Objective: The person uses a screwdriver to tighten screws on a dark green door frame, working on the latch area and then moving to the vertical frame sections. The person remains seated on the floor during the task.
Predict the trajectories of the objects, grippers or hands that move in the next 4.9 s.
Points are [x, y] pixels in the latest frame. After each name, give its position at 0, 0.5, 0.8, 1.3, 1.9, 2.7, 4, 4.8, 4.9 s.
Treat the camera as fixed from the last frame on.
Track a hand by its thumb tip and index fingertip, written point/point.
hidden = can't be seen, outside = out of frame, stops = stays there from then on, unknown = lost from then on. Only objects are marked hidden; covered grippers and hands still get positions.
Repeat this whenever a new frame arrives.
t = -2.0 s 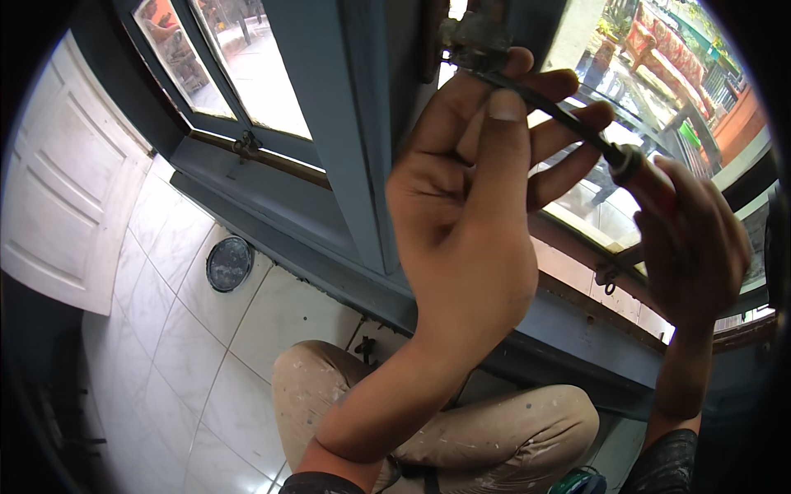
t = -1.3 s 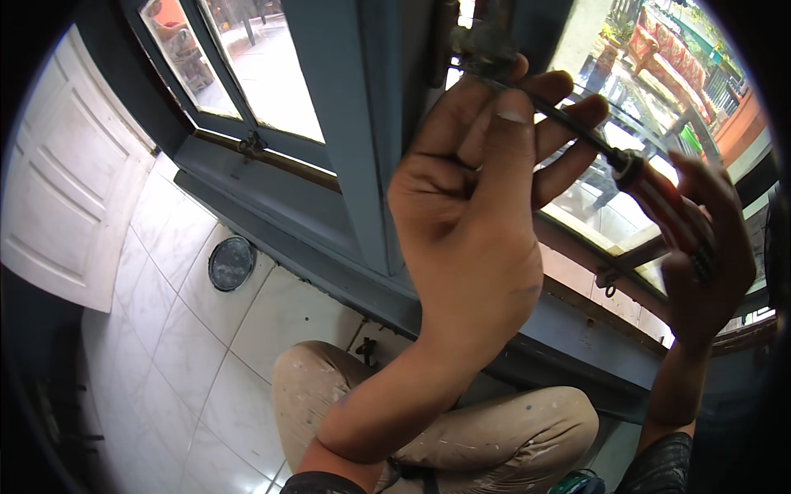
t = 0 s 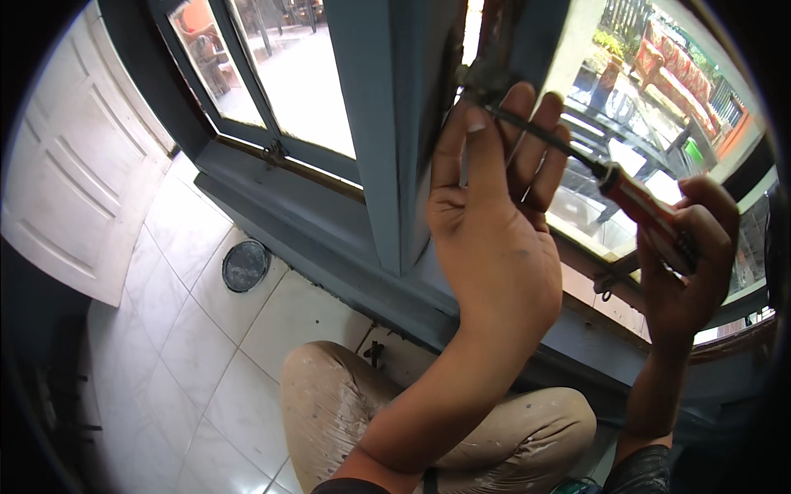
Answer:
screwdriver with stars-and-stripes handle: [612, 180] [680, 253] [651, 264] [642, 262] [630, 265] stops
metal window latch: [482, 82] [462, 85] [463, 88] [464, 85] [470, 83] [457, 83] stops
left hand: [468, 117]/[491, 94] [452, 104]/[470, 113] [453, 105]/[470, 108] [455, 109]/[474, 105] [459, 94]/[480, 85] [451, 110]/[460, 103] [458, 104]/[467, 98] [457, 108]/[460, 106] [454, 106]/[458, 104]
right hand: [646, 226]/[682, 210] [664, 298]/[696, 295] [636, 306]/[668, 300] [631, 302]/[659, 295] [625, 304]/[653, 296] [627, 306]/[653, 297] stops

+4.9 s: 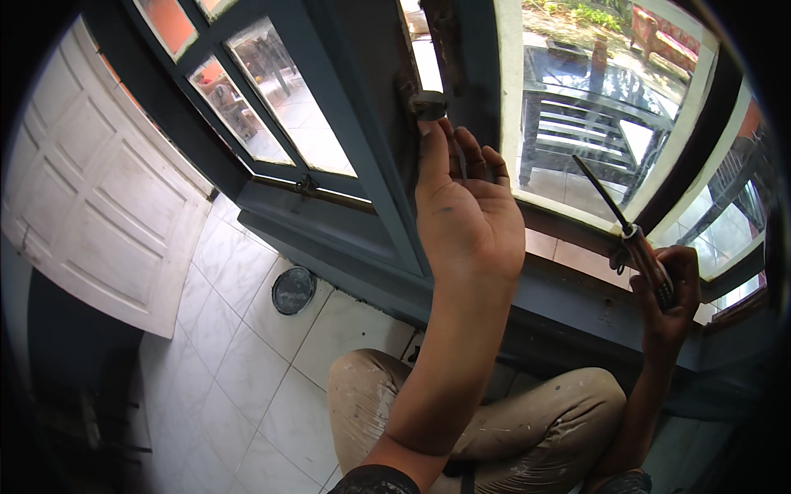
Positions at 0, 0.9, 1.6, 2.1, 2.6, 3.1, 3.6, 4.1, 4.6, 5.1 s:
screwdriver with stars-and-stripes handle: [632, 236] [602, 207] [553, 153] [557, 168] [564, 148] [560, 156] [559, 164] [555, 174] [588, 203] [592, 287]
metal window latch: [426, 105] [430, 103] [424, 117] [420, 116] [415, 114] [409, 108] [414, 100] [419, 96] [421, 99] [430, 95]
right hand: [636, 278]/[661, 258] [632, 244]/[647, 223] [588, 190]/[605, 162] [581, 216]/[610, 178] [598, 191]/[615, 152] [591, 193]/[625, 147] [562, 222]/[614, 170] [577, 205]/[617, 184] [597, 231]/[642, 209] [594, 319]/[629, 307]

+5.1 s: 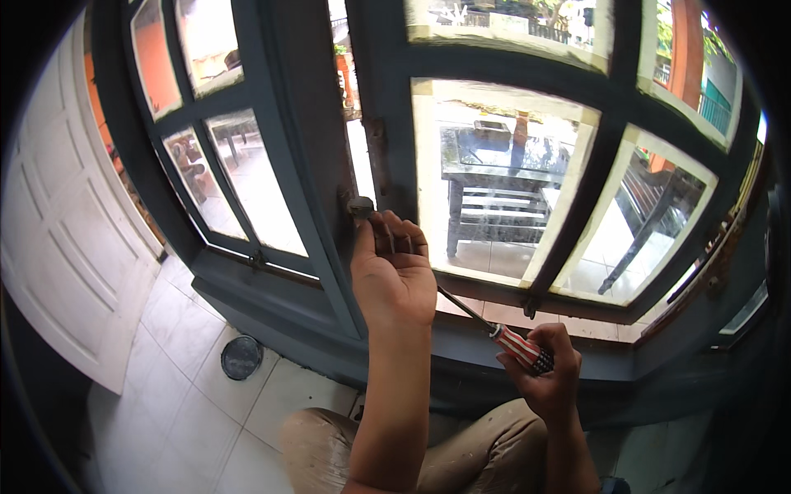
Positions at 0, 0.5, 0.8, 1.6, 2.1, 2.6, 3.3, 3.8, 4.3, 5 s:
screwdriver with stars-and-stripes handle: [497, 332] [485, 339] [483, 343] [508, 334] [498, 328] [434, 251] [432, 241] [429, 237] [429, 223] [425, 230]
metal window latch: [358, 206] [351, 214] [349, 217] [343, 223] stops
left hand: [360, 222]/[369, 215] [342, 220]/[351, 211] [256, 298]/[268, 269] [306, 405]/[304, 403] [288, 412]/[285, 405] [321, 338]/[334, 317] [374, 231]/[395, 215] [375, 228]/[396, 211] [375, 219]/[393, 201] [374, 225]/[392, 203]
right hand: [503, 356]/[533, 341] [494, 365]/[519, 346] [493, 365]/[512, 348] [515, 350]/[525, 338] [507, 355]/[505, 342] [474, 284]/[469, 246] [471, 272]/[461, 231] [468, 265]/[457, 228] [478, 239]/[481, 207] [459, 244]/[466, 222]

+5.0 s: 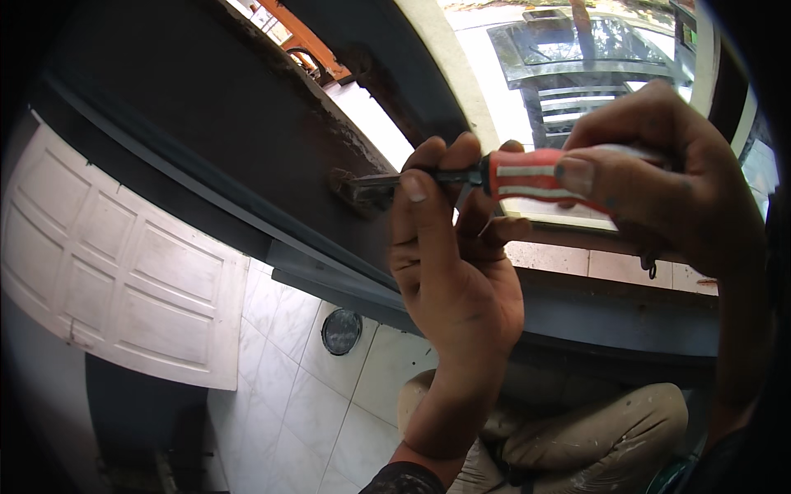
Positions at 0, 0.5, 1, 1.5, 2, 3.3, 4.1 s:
screwdriver with stars-and-stripes handle: [507, 174] [510, 182] [503, 197] [508, 201] [505, 180] [503, 210] [515, 204]
left hand: [402, 194]/[433, 137] [409, 201]/[432, 144] [397, 209]/[418, 144] [396, 207]/[422, 142] [387, 192]/[424, 152] [388, 211]/[420, 165] [391, 200]/[435, 168]
right hand: [573, 193]/[574, 142] [559, 196]/[569, 138] [561, 249]/[568, 185] [563, 271]/[560, 186] [569, 230]/[594, 142] [551, 271]/[559, 204] [575, 269]/[586, 191]

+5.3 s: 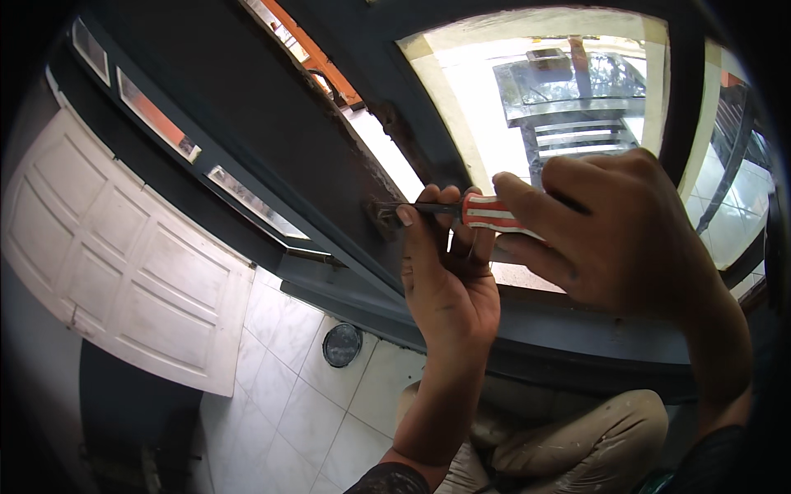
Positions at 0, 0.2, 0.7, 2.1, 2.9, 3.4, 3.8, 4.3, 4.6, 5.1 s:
screwdriver with stars-and-stripes handle: [478, 211] [489, 218] [490, 213] [485, 214] [488, 224] [486, 233] [492, 210] [495, 224] [500, 207] [495, 227]
left hand: [396, 219]/[428, 194] [399, 220]/[429, 199] [405, 217]/[428, 187] [404, 220]/[425, 192] [401, 220]/[426, 189] [400, 224]/[422, 189] [414, 215]/[427, 186] [419, 219]/[433, 195] [425, 214]/[437, 188] [419, 222]/[434, 190]
right hand: [520, 241]/[524, 192] [519, 266]/[518, 199] [515, 249]/[508, 190] [529, 253]/[526, 202] [514, 268]/[509, 229] [514, 277]/[511, 231] [527, 243]/[528, 204] [532, 198]/[552, 222] [527, 188]/[554, 203] [530, 239]/[535, 238]

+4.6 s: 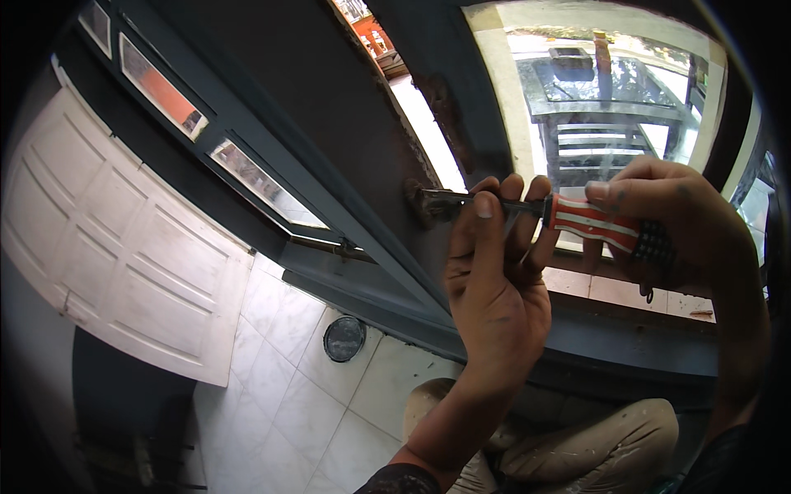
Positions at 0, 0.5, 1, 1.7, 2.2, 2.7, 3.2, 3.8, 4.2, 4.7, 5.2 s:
screwdriver with stars-and-stripes handle: [556, 212] [548, 233] [548, 233] [553, 218] [553, 220] [555, 220] [559, 217] [555, 221] [558, 211] [549, 227] [597, 212]
left hand: [474, 215]/[488, 186] [466, 223]/[484, 188] [461, 224]/[485, 184] [461, 214]/[485, 173] [457, 214]/[481, 171] [469, 213]/[496, 171] [489, 213]/[504, 180] [488, 208]/[500, 168] [490, 212]/[498, 172] [458, 216]/[488, 173] [418, 220]/[442, 184]
right hand: [587, 194]/[603, 211] [584, 250]/[582, 247] [584, 267]/[585, 245] [580, 264]/[604, 195] [589, 275]/[602, 193] [594, 261]/[619, 206] [604, 267]/[631, 207] [612, 242]/[622, 202] [614, 257]/[640, 161] [592, 274]/[623, 190] [631, 265]/[654, 202]

